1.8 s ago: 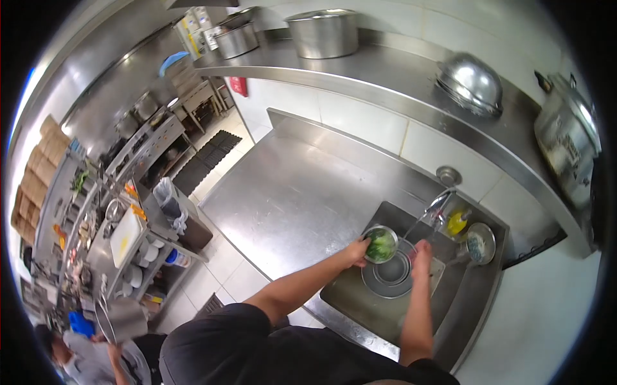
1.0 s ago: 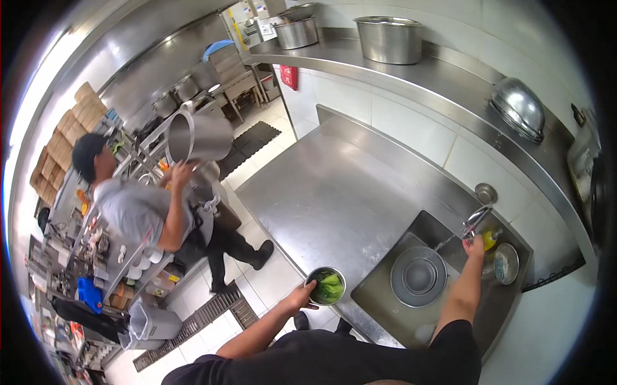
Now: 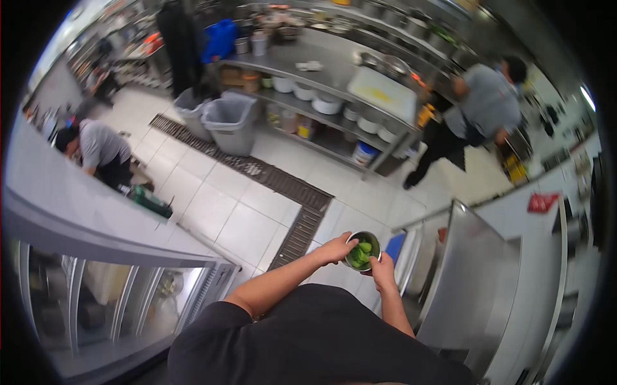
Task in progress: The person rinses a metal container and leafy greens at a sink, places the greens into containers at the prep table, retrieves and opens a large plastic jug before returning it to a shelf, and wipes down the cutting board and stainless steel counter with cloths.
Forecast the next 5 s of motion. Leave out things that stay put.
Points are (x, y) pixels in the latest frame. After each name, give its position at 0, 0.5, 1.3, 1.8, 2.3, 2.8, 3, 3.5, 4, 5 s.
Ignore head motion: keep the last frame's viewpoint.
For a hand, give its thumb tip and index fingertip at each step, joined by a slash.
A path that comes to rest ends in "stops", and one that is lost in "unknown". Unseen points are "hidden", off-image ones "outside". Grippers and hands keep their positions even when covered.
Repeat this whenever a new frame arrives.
small steel cup of leafy greens: (362, 251) (263, 133) (150, 83) (131, 61) (115, 51) (113, 44) (113, 41) (116, 36) (126, 37) (119, 32)
left hand: (357, 239)/(350, 232) (206, 183)/(207, 187) (148, 168)/(152, 173) (133, 81)/(135, 85) (120, 73)/(119, 75) (113, 60)/(112, 62) (113, 54)/(113, 56) (118, 42)/(118, 43) (129, 42)/(129, 44) (124, 43)/(125, 42)
right hand: (372, 256)/(370, 253) (290, 151)/(289, 153) (175, 92)/(174, 94) (148, 75)/(148, 77) (128, 66)/(130, 66) (130, 55)/(131, 56) (130, 50)/(131, 51) (134, 45)/(134, 46) (123, 49)/(123, 49) (123, 50)/(125, 50)

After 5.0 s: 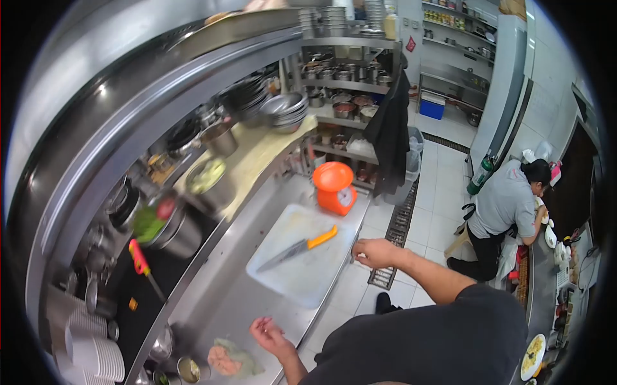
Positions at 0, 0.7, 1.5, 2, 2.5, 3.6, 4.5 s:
plain round steel container: hidden (422, 21) (386, 6) (374, 4) outside outside (391, 21)
blue basting brush with black handle: hidden hidden hidden hidden hidden outside (387, 15)
left hand: (268, 324)/(264, 320) (388, 86)/(385, 84) (383, 18)/(368, 12) (376, 1)/(372, 5) outside (386, 6)/outside (401, 26)/(384, 13)
right hand: (361, 258)/(359, 255) (447, 153)/(446, 150) (392, 8)/(390, 6) (380, 2)/(380, 1) outside outside outside

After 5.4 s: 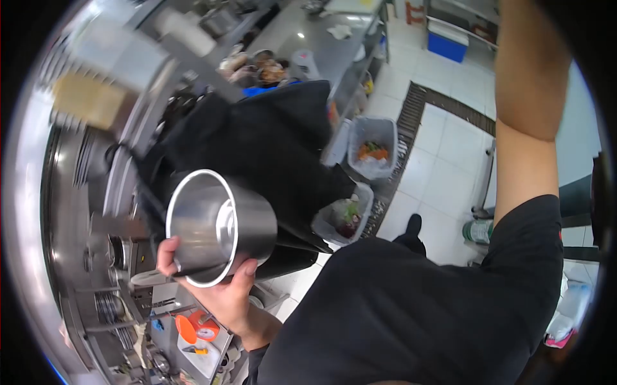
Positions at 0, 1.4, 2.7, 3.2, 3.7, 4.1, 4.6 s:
plain round steel container: (220, 229) (343, 46) stops
blue basting brush with black handle: (201, 269) (327, 46) hidden hidden hidden hidden hidden
translucent pinkish plastic jug: hidden (361, 93) (361, 93) (362, 91) (365, 84) (368, 78) (368, 77)
left hand: (280, 248)/(197, 223) (346, 61)/(324, 53) (335, 56)/(319, 60) (335, 56)/(321, 59) (338, 56)/(323, 61) (338, 56)/(320, 61) (343, 56)/(325, 60)
right hand: outside (377, 102)/(377, 95) (369, 113)/(369, 103) (359, 91)/(360, 82) (360, 79)/(362, 73) (368, 82)/(372, 73) (359, 105)/(352, 119)

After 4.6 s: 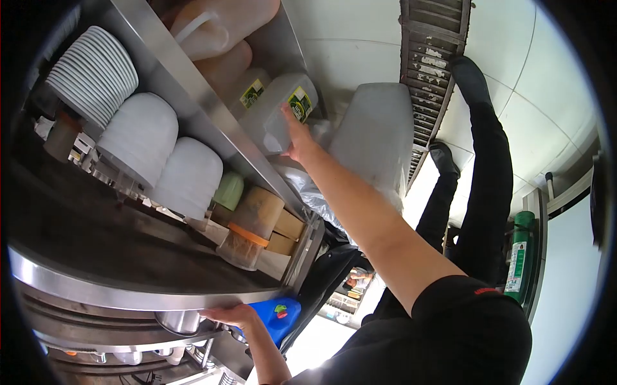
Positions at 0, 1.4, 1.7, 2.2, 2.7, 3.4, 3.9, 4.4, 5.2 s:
clear vinegar jug with yellow cap and handle: (247, 92) (247, 92) (247, 92) (253, 103) (262, 98) (262, 107) (246, 103) (242, 105) (298, 130)
clear plastic jug with green label: (278, 113) (246, 60) stops
right hand: (281, 106)/(293, 119) (252, 132)/(238, 115) (228, 132)/(213, 122) (235, 114)/(216, 116) (238, 130)/(223, 113) (291, 116)/(280, 97) (214, 146)/(206, 132) (224, 151)/(216, 136) (290, 137)/(288, 117)

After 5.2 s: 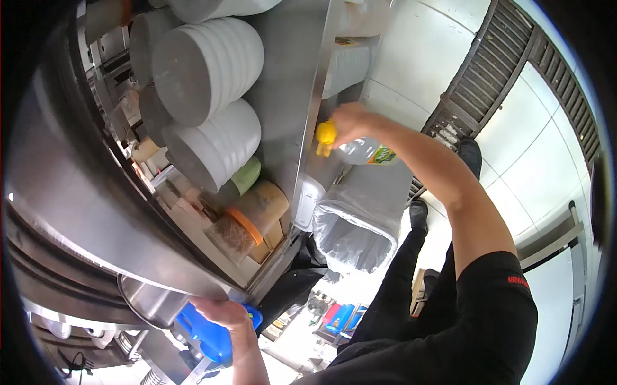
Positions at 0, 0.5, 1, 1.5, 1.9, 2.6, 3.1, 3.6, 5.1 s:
clear vinegar jug with yellow cap and handle: (361, 147) (438, 180) outside outside outside outside (256, 378) (255, 381) (254, 384)
left hand: (192, 304)/(184, 278) (193, 315)/(178, 295) outside unknown
right hand: (337, 149)/(338, 132) (425, 214)/(430, 175) outside outside outside outside (167, 368)/(164, 361) (163, 352)/(155, 344) (166, 348)/(158, 343)

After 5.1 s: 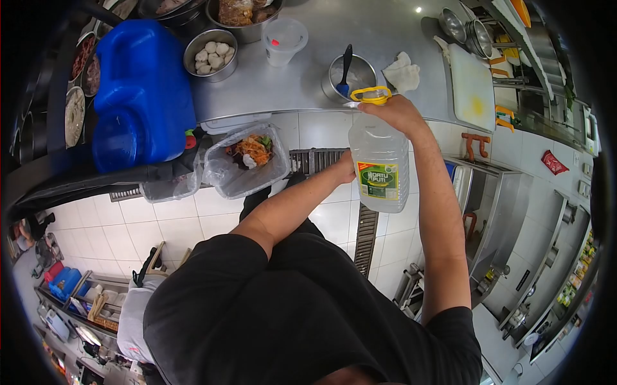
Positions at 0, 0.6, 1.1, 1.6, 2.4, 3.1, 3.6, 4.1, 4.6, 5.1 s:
clear vinegar jug with yellow cap and handle: (379, 157) (379, 158) (379, 157) (377, 156) (386, 205) (393, 202) (382, 195) (355, 177) (305, 138) (298, 114)
left hand: (374, 147)/(382, 149) (371, 147)/(379, 149) (373, 147)/(381, 149) (367, 142)/(372, 145) (398, 212)/(407, 188) (398, 217)/(399, 197) (386, 207)/(387, 195) (324, 170)/(315, 169) (292, 154)/(297, 148) (280, 126)/(283, 122)
right hand: (362, 109)/(380, 115) (362, 109)/(380, 114) (362, 109)/(381, 114) (371, 111)/(382, 114) (375, 200)/(385, 180) (384, 211)/(391, 190) (376, 205)/(379, 184) (357, 169)/(355, 158) (298, 117)/(298, 114) (309, 94)/(315, 87)

